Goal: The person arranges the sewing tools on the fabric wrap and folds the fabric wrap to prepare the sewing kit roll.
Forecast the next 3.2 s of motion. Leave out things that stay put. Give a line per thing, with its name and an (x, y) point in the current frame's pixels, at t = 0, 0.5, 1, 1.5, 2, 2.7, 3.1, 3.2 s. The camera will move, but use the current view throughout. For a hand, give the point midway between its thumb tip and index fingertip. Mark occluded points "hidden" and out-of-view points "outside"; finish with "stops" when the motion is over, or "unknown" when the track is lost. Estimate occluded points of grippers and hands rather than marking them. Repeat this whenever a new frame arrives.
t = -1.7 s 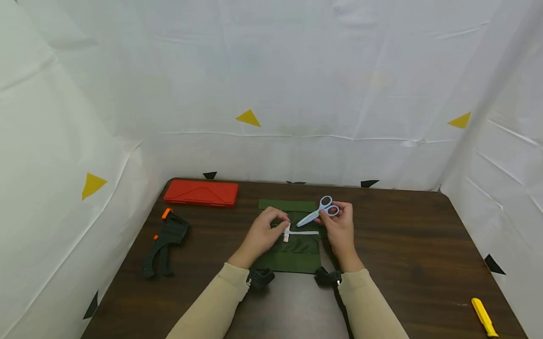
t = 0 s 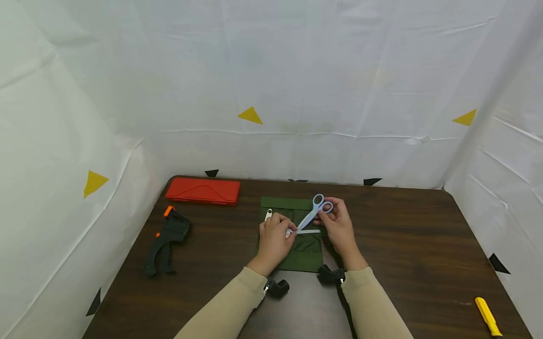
light blue scissors: (314, 213) (310, 215) (305, 217) (300, 227) stops
left hand: (298, 229) (298, 228) (297, 228) (298, 228) (298, 228) (276, 212) (267, 214) (267, 214)
right hand: (322, 204) (318, 203) (315, 206) (309, 211) (308, 212) (311, 214) (312, 226) (307, 230)

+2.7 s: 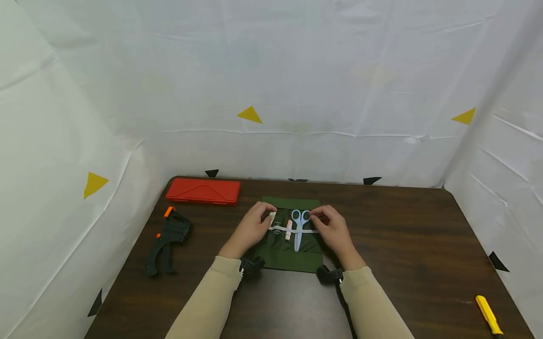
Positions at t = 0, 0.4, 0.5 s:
right hand: (311, 214) (312, 225) (308, 229)

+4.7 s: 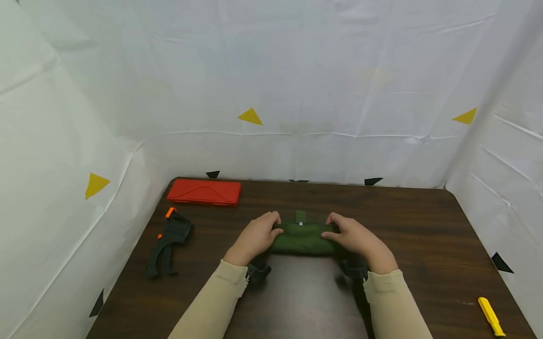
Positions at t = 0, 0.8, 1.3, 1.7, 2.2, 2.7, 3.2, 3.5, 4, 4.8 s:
left hand: (283, 227) (292, 225) (301, 239) (297, 237) (296, 238) (296, 239) (296, 236) (297, 237) stops
right hand: (324, 229) (324, 226) (319, 223) (320, 229) (310, 210) (302, 213) (301, 216) (302, 221) (304, 224) (303, 235)

